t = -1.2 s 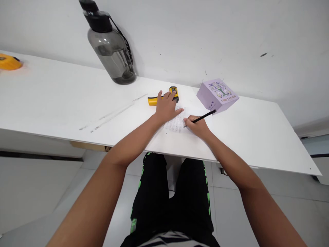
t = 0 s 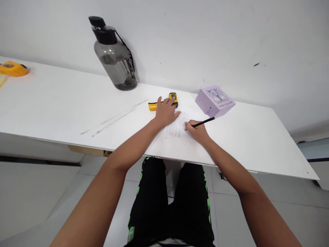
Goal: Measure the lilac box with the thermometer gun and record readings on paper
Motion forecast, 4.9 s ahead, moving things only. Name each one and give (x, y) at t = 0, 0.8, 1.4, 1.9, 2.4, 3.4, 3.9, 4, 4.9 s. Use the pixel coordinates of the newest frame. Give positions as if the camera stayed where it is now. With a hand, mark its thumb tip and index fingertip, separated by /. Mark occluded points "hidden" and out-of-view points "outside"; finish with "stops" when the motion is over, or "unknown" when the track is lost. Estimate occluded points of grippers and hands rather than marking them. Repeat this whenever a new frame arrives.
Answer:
yellow and black thermometer gun: (170, 100) (170, 101) (168, 100) (173, 90) (185, 98) stops
lilac box: (215, 101) (215, 101) (215, 101) (214, 102) (228, 90) (212, 94) (211, 95) (212, 94) (213, 93)
black pen: (200, 123) (198, 136) (186, 123) stops
left hand: (179, 112)/(177, 111) (174, 110)/(168, 96) (171, 108)/(164, 103) (175, 100)/(164, 83) (182, 102)/(187, 106) (170, 93)/(190, 103) (169, 93)/(190, 104) stops
right hand: (185, 123)/(193, 131) (187, 121)/(185, 119) (200, 113)/(200, 106) (207, 110)/(235, 102) (241, 101)/(227, 96) (220, 104)/(211, 97) (221, 104)/(210, 98) (222, 105)/(210, 97) (219, 104)/(209, 98)

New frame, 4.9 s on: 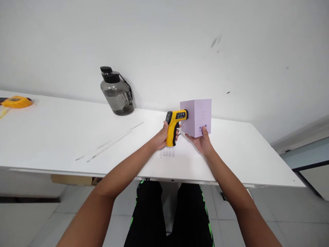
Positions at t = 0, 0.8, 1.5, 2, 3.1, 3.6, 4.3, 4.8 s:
yellow and black thermometer gun: (174, 123) (158, 114) (157, 117) (159, 122) (156, 125) stops
lilac box: (196, 117) (211, 116) (209, 118) (205, 124) (210, 126) stops
black pen: (176, 143) (176, 143) (176, 143) (176, 143) (190, 152) (215, 168) (210, 165) (208, 165)
left hand: (164, 119)/(180, 127) (162, 120)/(154, 114) (160, 124)/(152, 117) (162, 127)/(155, 122) (172, 140)/(171, 130) (173, 139)/(172, 133) (172, 140)/(171, 134) (173, 140)/(170, 132)
right hand: (204, 125)/(196, 120) (215, 123)/(214, 120) (207, 125)/(220, 123) (199, 130)/(215, 121) (193, 145)/(187, 143) (192, 145)/(188, 136) (185, 148)/(182, 152) (185, 148)/(184, 155)

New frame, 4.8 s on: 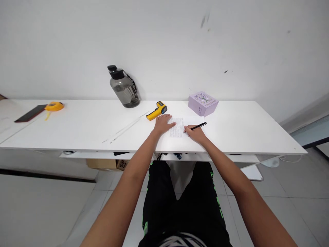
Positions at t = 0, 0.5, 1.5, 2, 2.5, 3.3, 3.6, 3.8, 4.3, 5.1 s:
black pen: (195, 127) (195, 126) (197, 127) (196, 127) (196, 127) (196, 126) (196, 126) (196, 126) (197, 126) (181, 124)
right hand: (185, 126)/(185, 133) (185, 126)/(185, 134) (187, 125)/(185, 131) (185, 127)/(185, 133) (186, 126)/(186, 133) (186, 126)/(186, 133) (186, 126)/(186, 132) (186, 126)/(186, 133) (187, 124)/(186, 130) (191, 123)/(191, 119)

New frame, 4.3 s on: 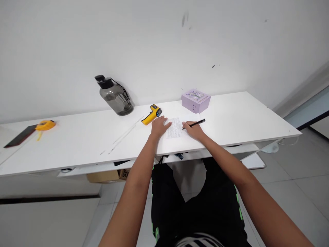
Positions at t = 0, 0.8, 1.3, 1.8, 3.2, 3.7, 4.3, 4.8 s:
yellow and black thermometer gun: (153, 115) (153, 115) (153, 115) (154, 112) (169, 105) stops
lilac box: (196, 101) (196, 101) (196, 101) (197, 100) (190, 91) stops
black pen: (194, 124) (178, 125) (182, 125) stops
left hand: (170, 123)/(167, 120) (169, 123)/(167, 120) (163, 121)/(162, 120) (155, 118)/(147, 112) (173, 108)/(175, 107) (175, 109)/(177, 108) stops
right hand: (183, 123)/(183, 130) (187, 122)/(187, 117) (200, 101)/(216, 98) (192, 108)/(209, 97) (193, 102)/(193, 100) stops

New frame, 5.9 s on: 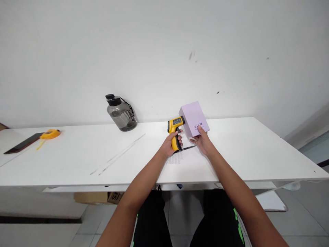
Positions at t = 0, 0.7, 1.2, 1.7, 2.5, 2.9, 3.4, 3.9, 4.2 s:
yellow and black thermometer gun: (174, 130) (174, 130) (174, 130) (174, 130) (174, 130) (174, 130) (169, 124) (166, 128) (163, 130)
lilac box: (194, 119) (194, 119) (194, 119) (194, 119) (194, 118) (194, 118) (200, 116) (212, 118) (207, 122)
left hand: (179, 132)/(181, 131) (179, 132)/(181, 131) (179, 132)/(181, 132) (179, 132)/(181, 132) (179, 132)/(180, 132) (179, 132)/(182, 131) (175, 129)/(173, 128) (171, 130)/(164, 129) (168, 132)/(161, 135)
right hand: (198, 125)/(197, 125) (199, 125)/(197, 125) (199, 125)/(197, 125) (199, 125)/(197, 125) (199, 125)/(197, 125) (199, 125)/(197, 125) (203, 125)/(211, 122) (208, 124)/(226, 124) (203, 128)/(220, 123)

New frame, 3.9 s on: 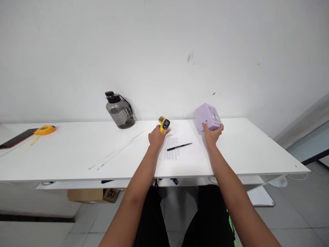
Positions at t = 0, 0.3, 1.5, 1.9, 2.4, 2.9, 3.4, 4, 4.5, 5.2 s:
lilac box: (207, 117) (203, 121) (199, 124) stops
black pen: (179, 146) (179, 146) (183, 160) (189, 148) (187, 145) stops
right hand: (204, 123)/(220, 123) (198, 127)/(215, 122) (180, 146)/(184, 147) (175, 144)/(176, 154) (175, 146)/(179, 153) (175, 148)/(180, 155) (176, 148)/(180, 154) (176, 146)/(180, 154) stops

